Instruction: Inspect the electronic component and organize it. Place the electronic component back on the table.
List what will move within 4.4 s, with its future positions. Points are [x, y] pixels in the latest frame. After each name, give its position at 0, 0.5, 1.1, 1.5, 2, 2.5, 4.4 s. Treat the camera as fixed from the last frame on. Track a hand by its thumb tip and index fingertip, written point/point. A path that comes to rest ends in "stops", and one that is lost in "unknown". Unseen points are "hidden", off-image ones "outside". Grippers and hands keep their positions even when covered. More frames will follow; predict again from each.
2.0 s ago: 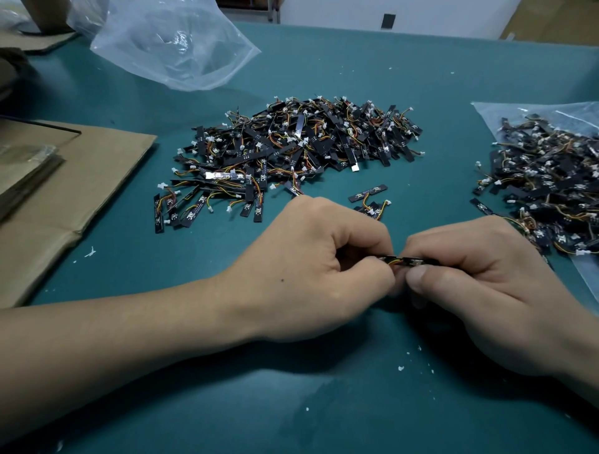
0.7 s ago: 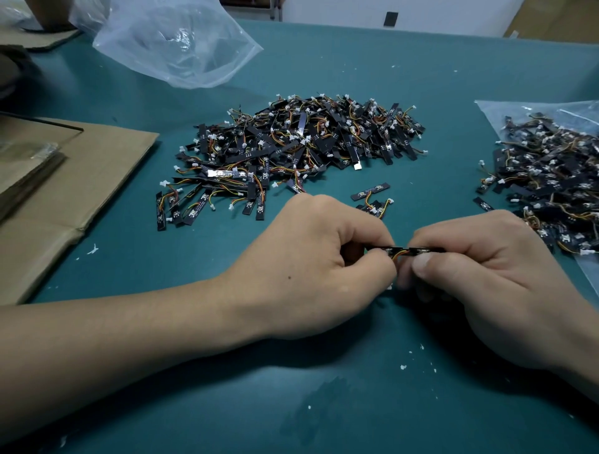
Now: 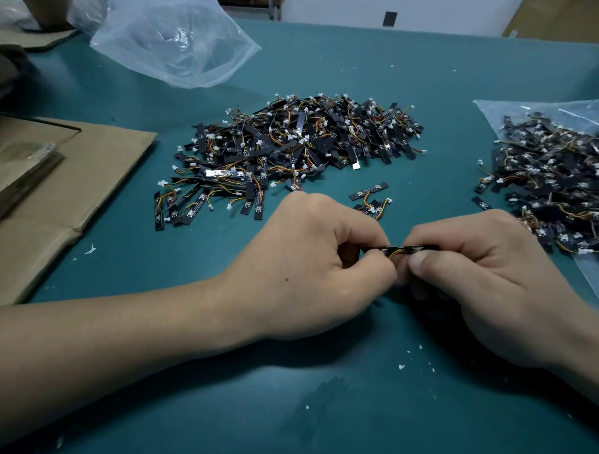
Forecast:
left hand: [382, 254]/[381, 279] [386, 255]/[378, 281] [378, 249]/[376, 275] [381, 246]/[380, 274] [379, 236]/[378, 271] [381, 235]/[381, 269] [396, 254]/[382, 276]
right hand: [415, 257]/[408, 287] [406, 255]/[407, 291] [407, 247]/[410, 290] [411, 242]/[402, 284] [411, 241]/[397, 283] [410, 239]/[393, 269] [415, 261]/[405, 292]

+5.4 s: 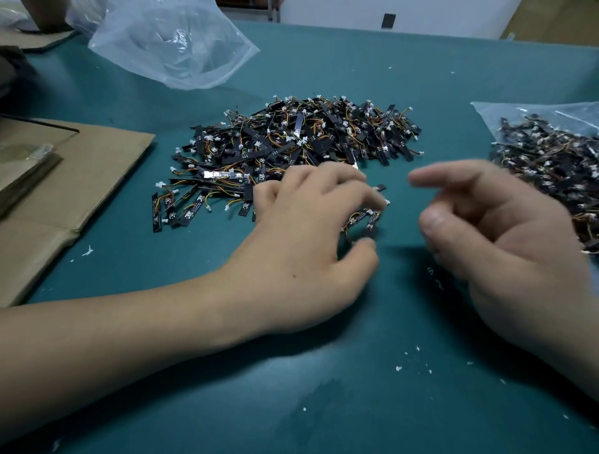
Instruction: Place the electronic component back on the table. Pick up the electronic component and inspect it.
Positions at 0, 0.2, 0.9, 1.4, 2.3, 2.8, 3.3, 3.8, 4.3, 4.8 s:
black circuit strip with wires: [371, 221] [374, 227] [386, 247] [392, 230] [399, 232] [399, 228] [401, 237] [400, 236] [443, 177] hidden
left hand: [370, 242]/[385, 208] [377, 260]/[373, 227] [377, 247]/[336, 167] [383, 222]/[376, 228] [384, 224]/[383, 226] [381, 222]/[381, 222] [390, 233]/[378, 234] [387, 233]/[378, 235] [341, 205]/[349, 182] [333, 229]/[350, 215]
right hand: [427, 213]/[419, 182] [403, 237]/[383, 220] [390, 238]/[392, 249] [407, 237]/[403, 250] [403, 244]/[416, 242] [410, 235]/[422, 235] [407, 240]/[423, 242] [405, 241]/[417, 244] [451, 205]/[437, 244] [413, 229]/[393, 230]

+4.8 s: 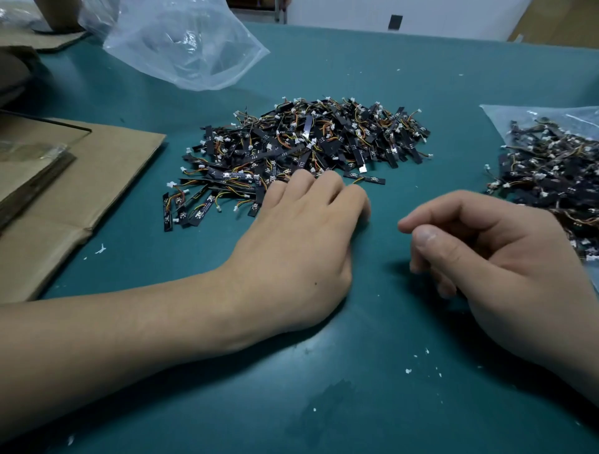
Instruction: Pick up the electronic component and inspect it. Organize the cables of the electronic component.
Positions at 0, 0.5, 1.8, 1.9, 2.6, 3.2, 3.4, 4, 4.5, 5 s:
black circuit strip with wires: hidden hidden [383, 247] [385, 249] [394, 231] [398, 235] [406, 226] [408, 216] [407, 227] [406, 225]
left hand: [342, 231]/[358, 217] [323, 237]/[381, 229] [364, 245]/[391, 219] [369, 244]/[395, 218] [398, 235]/[393, 213] [396, 234]/[382, 232] [390, 221]/[381, 224] [384, 221]/[382, 219] [393, 229]/[381, 229] [394, 230]/[379, 225]
right hand: [424, 233]/[404, 232] [419, 231]/[408, 229] [387, 250]/[390, 251] [393, 249]/[391, 248] [424, 223]/[418, 224] [417, 222]/[410, 222] [411, 230]/[414, 210] [424, 221]/[428, 220] [422, 226]/[420, 226] [422, 228]/[421, 227]

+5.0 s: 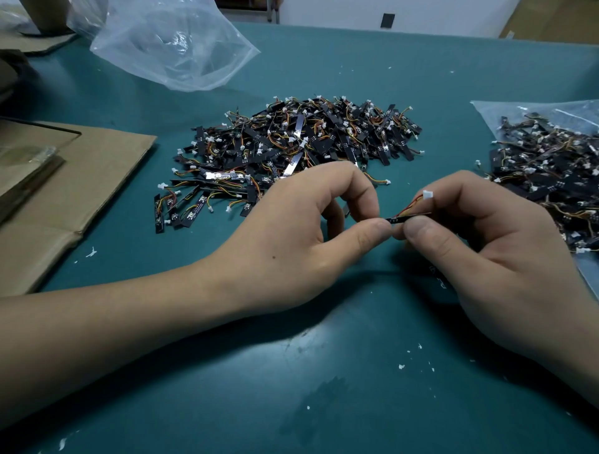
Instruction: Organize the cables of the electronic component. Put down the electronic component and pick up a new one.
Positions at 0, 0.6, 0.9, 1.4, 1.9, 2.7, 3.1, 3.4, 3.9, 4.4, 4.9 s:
black circuit strip with wires: hidden hidden hidden hidden hidden hidden hidden [387, 180] [386, 220] [411, 203] [397, 210]
black circuit strip with wires: hidden hidden hidden hidden hidden hidden hidden [372, 185] [381, 225] [333, 223] [333, 223]
left hand: [386, 226]/[370, 220] [386, 224]/[370, 226] [380, 223]/[369, 225] [381, 222]/[372, 223] [369, 236]/[370, 213] [362, 236]/[360, 201] [363, 237]/[363, 202] [348, 198]/[365, 174] [368, 207]/[384, 194] [366, 191]/[382, 174] [380, 210]/[381, 205]
right hand: [413, 222]/[411, 221] [412, 225]/[410, 221] [401, 232]/[405, 229] [408, 229]/[412, 259] [435, 204]/[424, 166] [399, 235]/[388, 235] [397, 240]/[386, 245] [404, 232]/[389, 222] [398, 224]/[394, 229] [413, 213]/[404, 224] [399, 227]/[401, 228]

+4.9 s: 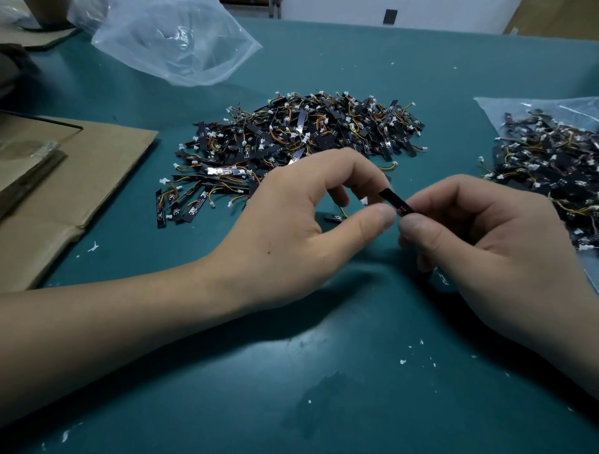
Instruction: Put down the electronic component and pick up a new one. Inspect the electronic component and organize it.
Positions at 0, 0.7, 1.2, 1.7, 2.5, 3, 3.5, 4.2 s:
black circuit strip with wires: [400, 205] [395, 211] [399, 213] [400, 231] [403, 228] [401, 223] [400, 221] [400, 216]
left hand: [383, 205]/[384, 200] [380, 212]/[377, 208] [387, 222]/[379, 213] [385, 232]/[376, 232] [385, 223]/[379, 224] [381, 214]/[375, 211] [379, 207]/[375, 213] [378, 199]/[372, 203]
right hand: [402, 223]/[403, 223] [404, 222]/[409, 222] [411, 217]/[415, 220] [414, 235]/[419, 238] [412, 231]/[414, 233] [412, 228]/[414, 229] [410, 227]/[413, 231] [406, 230]/[422, 248]

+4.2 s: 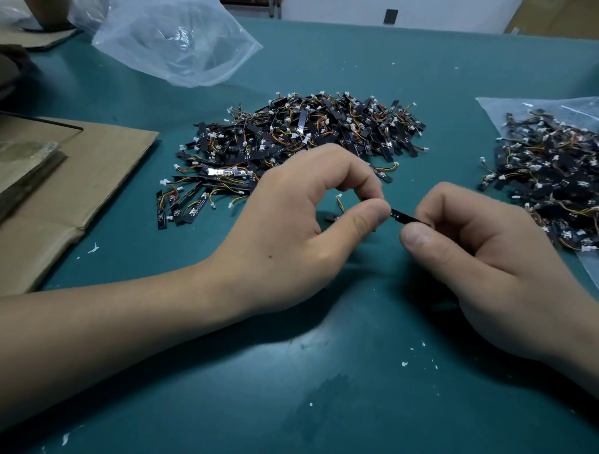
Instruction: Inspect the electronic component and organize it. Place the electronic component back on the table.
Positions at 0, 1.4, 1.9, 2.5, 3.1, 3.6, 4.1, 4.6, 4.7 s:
black circuit strip with wires: [402, 217] [405, 218] [408, 231] [409, 234] [409, 233] [410, 227] [410, 227] [400, 225] [397, 227]
left hand: [379, 201]/[374, 204] [389, 230]/[372, 246] [385, 237]/[379, 256] [383, 242]/[375, 264] [381, 243]/[375, 266] [382, 240]/[373, 261] [386, 236]/[373, 258] [384, 232]/[387, 255] [380, 234]/[376, 260]
right hand: [408, 231]/[423, 249] [421, 203]/[409, 225] [422, 249]/[408, 234] [417, 247]/[410, 238] [420, 242]/[410, 238] [421, 238]/[414, 236] [420, 238]/[404, 228] [415, 229]/[399, 227] [412, 232]/[396, 230]

